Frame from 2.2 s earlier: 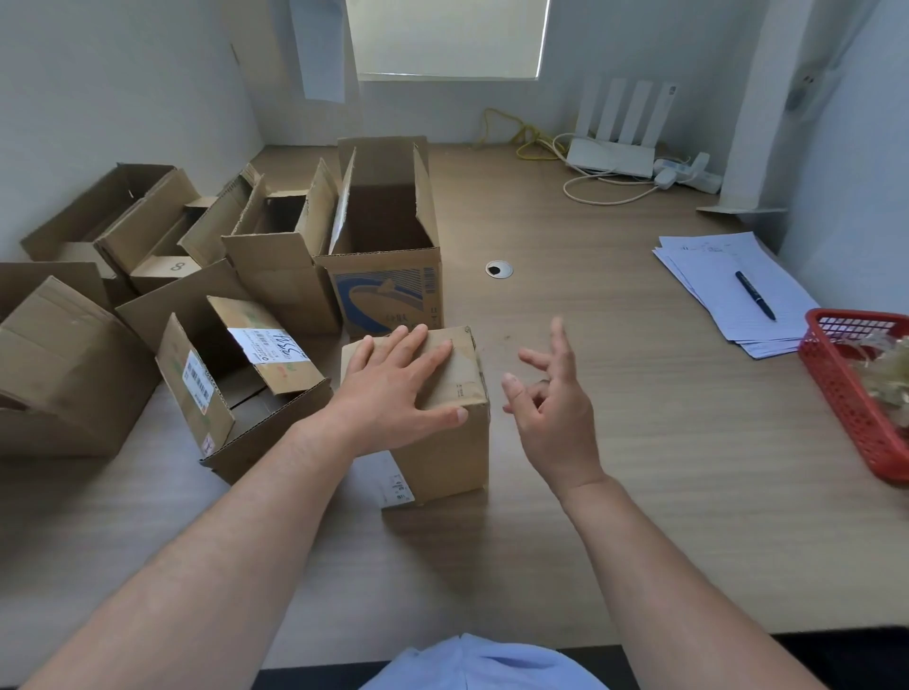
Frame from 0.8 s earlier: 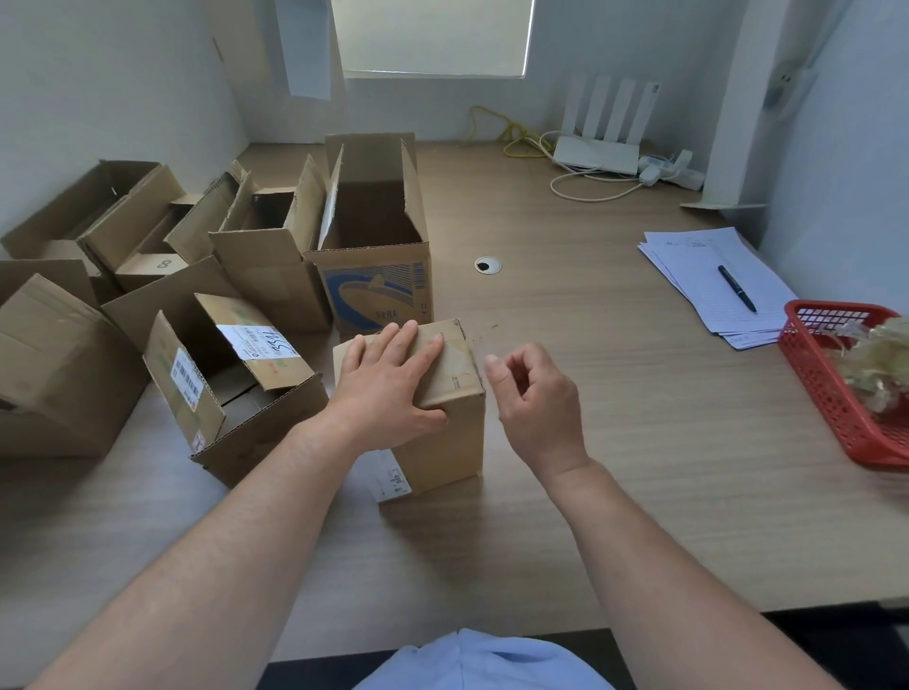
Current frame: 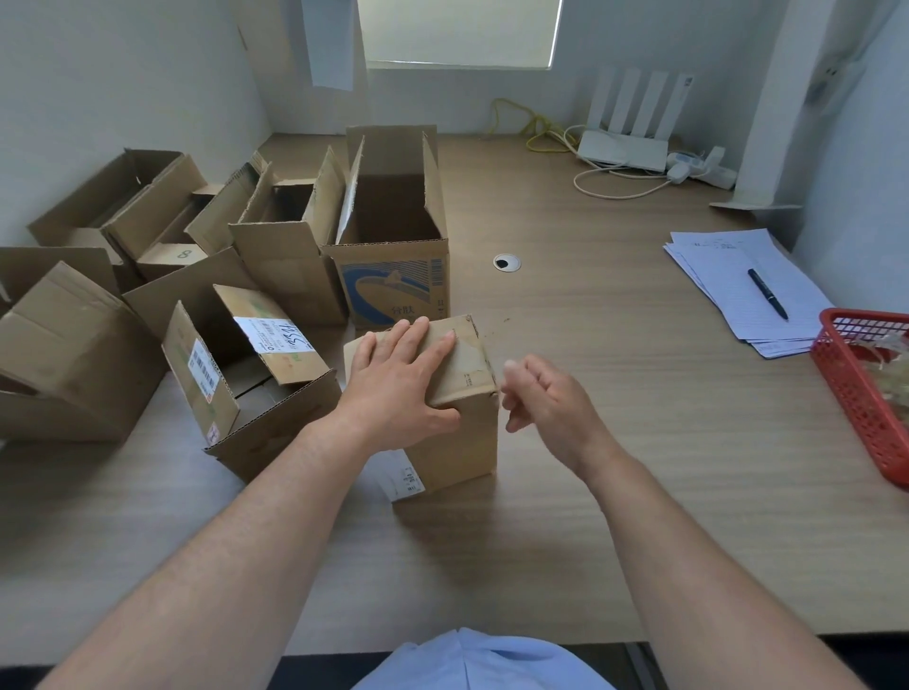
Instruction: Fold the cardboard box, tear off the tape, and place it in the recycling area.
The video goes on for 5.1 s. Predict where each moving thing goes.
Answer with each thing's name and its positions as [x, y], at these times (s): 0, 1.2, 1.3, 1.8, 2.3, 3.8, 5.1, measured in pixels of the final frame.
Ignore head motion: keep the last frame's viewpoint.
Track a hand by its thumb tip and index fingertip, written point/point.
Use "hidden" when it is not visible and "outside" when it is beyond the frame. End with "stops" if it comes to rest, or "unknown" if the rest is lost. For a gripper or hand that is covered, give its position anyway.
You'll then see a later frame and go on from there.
small cardboard box with barcode and white label: [429, 410] [418, 398] [420, 398] [454, 399] [480, 420] [492, 462] [518, 463]
strip of clear packing tape: [483, 359] [467, 342] [465, 341] [432, 352] [409, 411] [459, 431] [442, 438]
left hand: [459, 404]/[453, 321] [447, 394]/[420, 305] [452, 385]/[416, 301] [450, 419]/[401, 300] [452, 430]/[392, 366] [489, 498]/[424, 366] [486, 498]/[445, 426]
right hand: [497, 372]/[508, 400] [479, 383]/[476, 353] [475, 368]/[469, 350] [455, 358]/[450, 361] [425, 418]/[422, 420] [471, 401]/[473, 401] [438, 445]/[459, 422]

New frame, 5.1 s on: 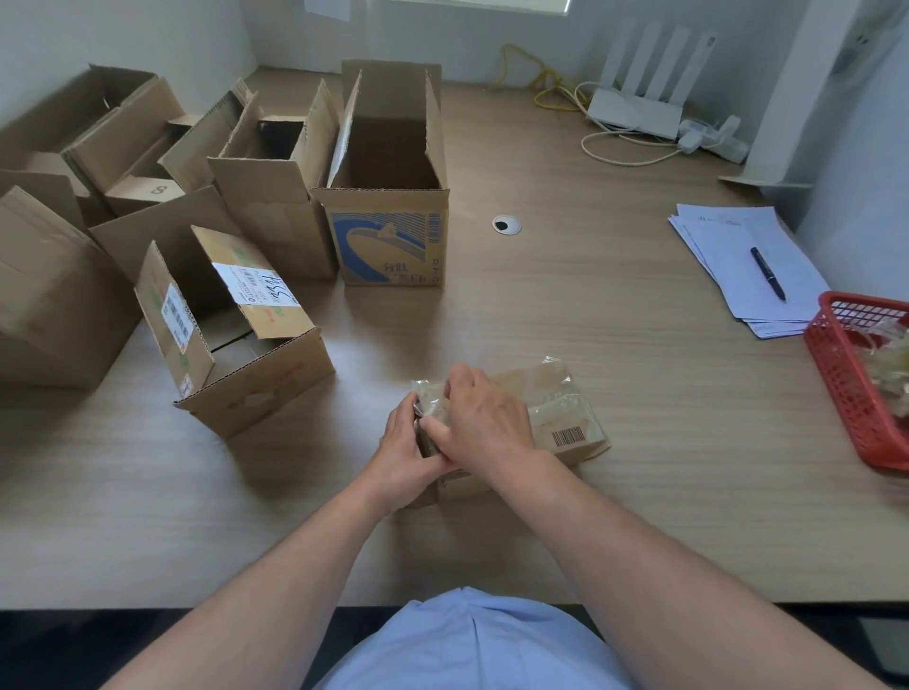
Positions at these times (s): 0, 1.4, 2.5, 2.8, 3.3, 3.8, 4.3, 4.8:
small cardboard box with barcode and white label: [508, 430] [500, 437] [485, 435] [496, 431] [508, 432] stops
strip of clear packing tape: [432, 401] [506, 402] [526, 403] [536, 402] [552, 375] [561, 387] [556, 392] [573, 386]
left hand: [475, 462]/[435, 389] [469, 456]/[426, 386] [486, 470]/[442, 378] [492, 465]/[449, 378] [537, 464]/[476, 362] stops
right hand: [428, 407]/[451, 385] [510, 392]/[520, 364] [545, 389]/[548, 375] [551, 393]/[548, 394] [523, 400]/[534, 387] [589, 380]/[578, 380] [566, 379]/[570, 380] [598, 386]/[592, 382]

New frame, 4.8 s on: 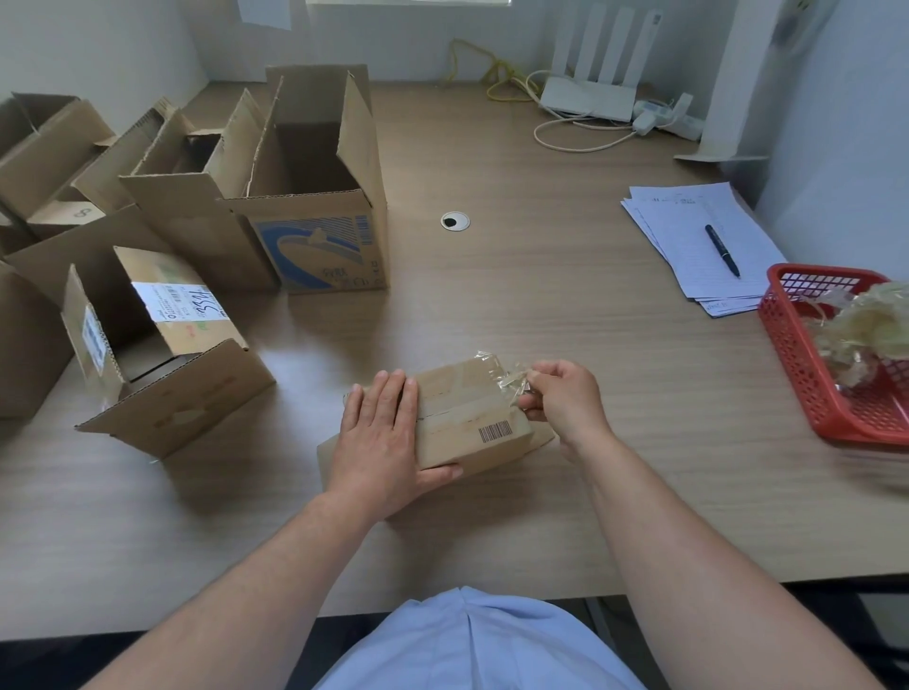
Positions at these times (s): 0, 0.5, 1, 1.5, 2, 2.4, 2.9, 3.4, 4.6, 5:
small cardboard box with barcode and white label: [433, 430] [425, 432] [415, 448] [417, 461] [417, 472] [416, 467] [414, 429] [408, 418] stops
strip of clear packing tape: [508, 380] [498, 389] [482, 405] [494, 435] [497, 449] [497, 445] [486, 395] [482, 383] stops
left hand: [463, 464]/[407, 366] [490, 467]/[434, 359] [480, 482]/[429, 380] [481, 510]/[439, 404] [482, 520]/[437, 414] [483, 511]/[436, 410] [477, 453]/[419, 366] [471, 438]/[419, 356] stops
right hand: [532, 378]/[527, 374] [490, 399]/[505, 394] [479, 412]/[479, 424] [495, 411]/[458, 392] [482, 414]/[458, 410] [482, 400]/[475, 402] [508, 346]/[482, 329] [508, 385]/[508, 388] [506, 408]/[506, 412] [504, 392]/[508, 374]

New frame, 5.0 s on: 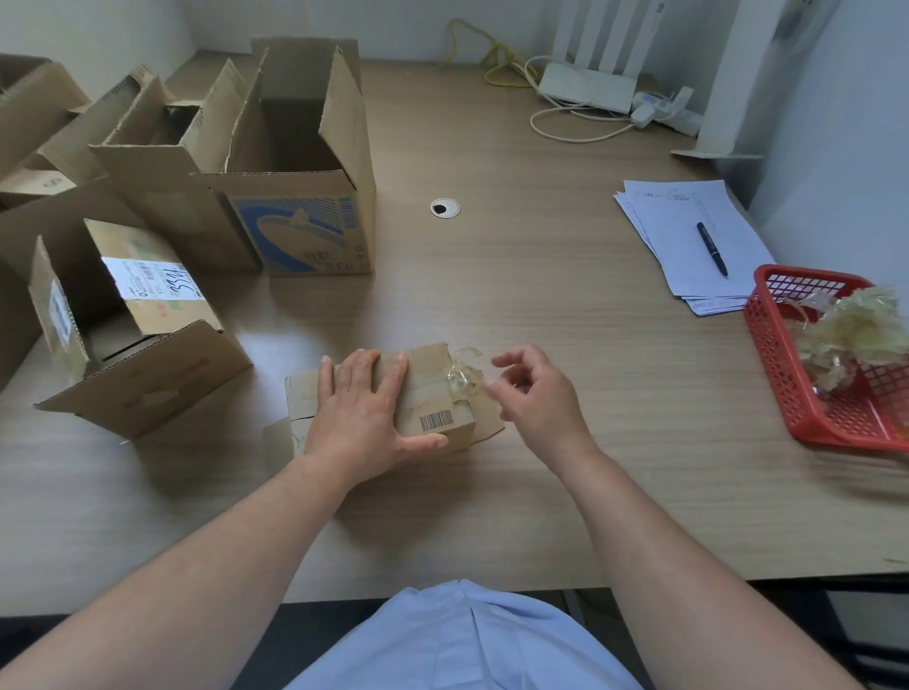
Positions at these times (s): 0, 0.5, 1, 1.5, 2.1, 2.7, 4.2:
small cardboard box with barcode and white label: [384, 410] [385, 410] [384, 410] [383, 416] [499, 422] [692, 408] [610, 415]
strip of clear packing tape: [466, 376] [460, 369] [462, 370] [467, 367] [622, 327] [898, 313] [861, 335]
left hand: [445, 433]/[399, 345] [445, 434]/[398, 344] [436, 439]/[398, 344] [412, 443]/[397, 351] [538, 455]/[518, 357] [734, 440]/[695, 351] [644, 450]/[622, 357]
right hand: [481, 384]/[486, 366] [473, 360]/[473, 357] [450, 385]/[461, 360] [486, 369]/[479, 381] [629, 341]/[639, 335] outside [690, 353]/[693, 324]

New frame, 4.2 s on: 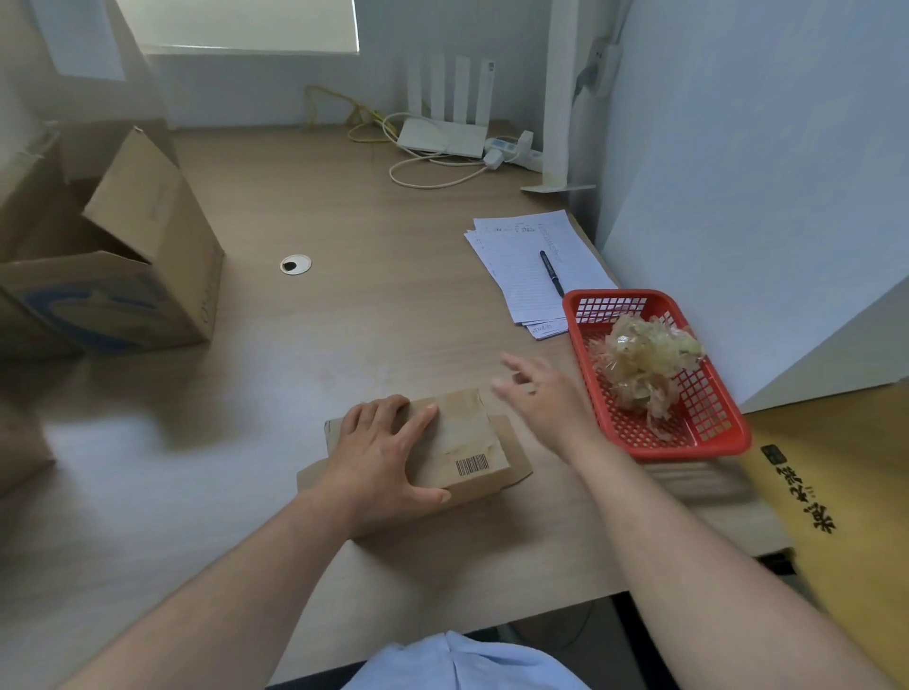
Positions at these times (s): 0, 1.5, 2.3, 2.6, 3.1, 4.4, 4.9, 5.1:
small cardboard box with barcode and white label: [418, 458] [391, 458] [395, 458] [398, 461] [406, 456] [404, 432] [408, 412] [411, 432]
left hand: [448, 490]/[431, 396] [336, 424]/[320, 410] [333, 470]/[323, 404] [371, 547]/[315, 429] [384, 527]/[311, 421] [307, 391]/[320, 404] [257, 331]/[330, 363] [287, 356]/[337, 383]
right hand: [487, 385]/[498, 354] [440, 389]/[452, 423] [452, 377]/[448, 382] [452, 374]/[449, 379] [432, 442]/[483, 396] [493, 360]/[473, 393] [523, 329]/[473, 352] [499, 345]/[468, 361]

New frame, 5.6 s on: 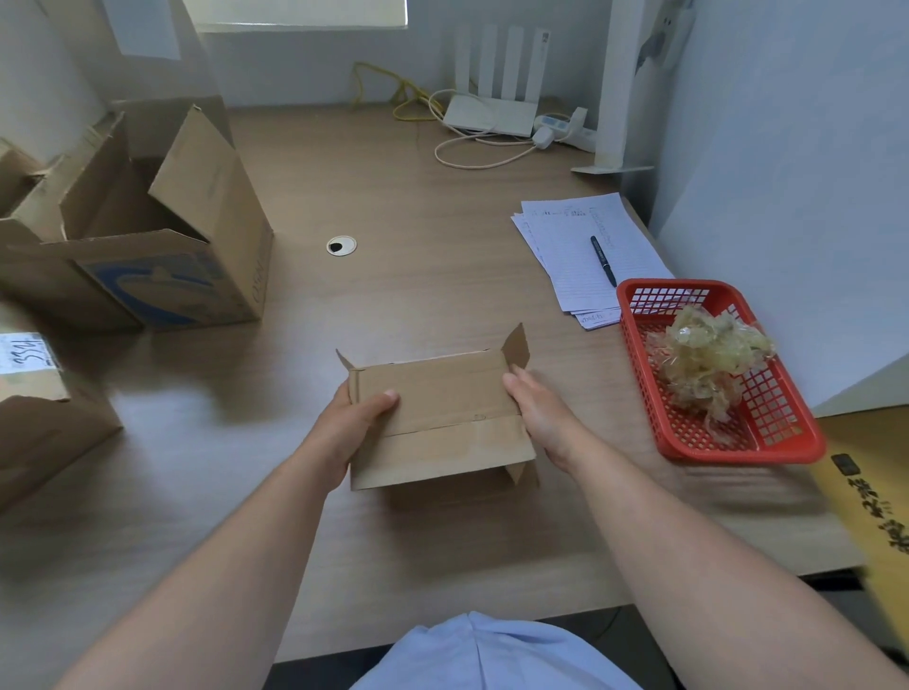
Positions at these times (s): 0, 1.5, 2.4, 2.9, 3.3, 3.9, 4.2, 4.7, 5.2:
small cardboard box with barcode and white label: [440, 420] [406, 451] [433, 473] [761, 684] outside outside outside outside outside
left hand: [390, 390]/[379, 381] [372, 453]/[330, 421] [386, 489]/[353, 423] [634, 658]/[645, 536] outside outside outside outside outside
right hand: [499, 377]/[492, 367] [393, 451]/[403, 398] [528, 530]/[561, 476] outside outside unknown

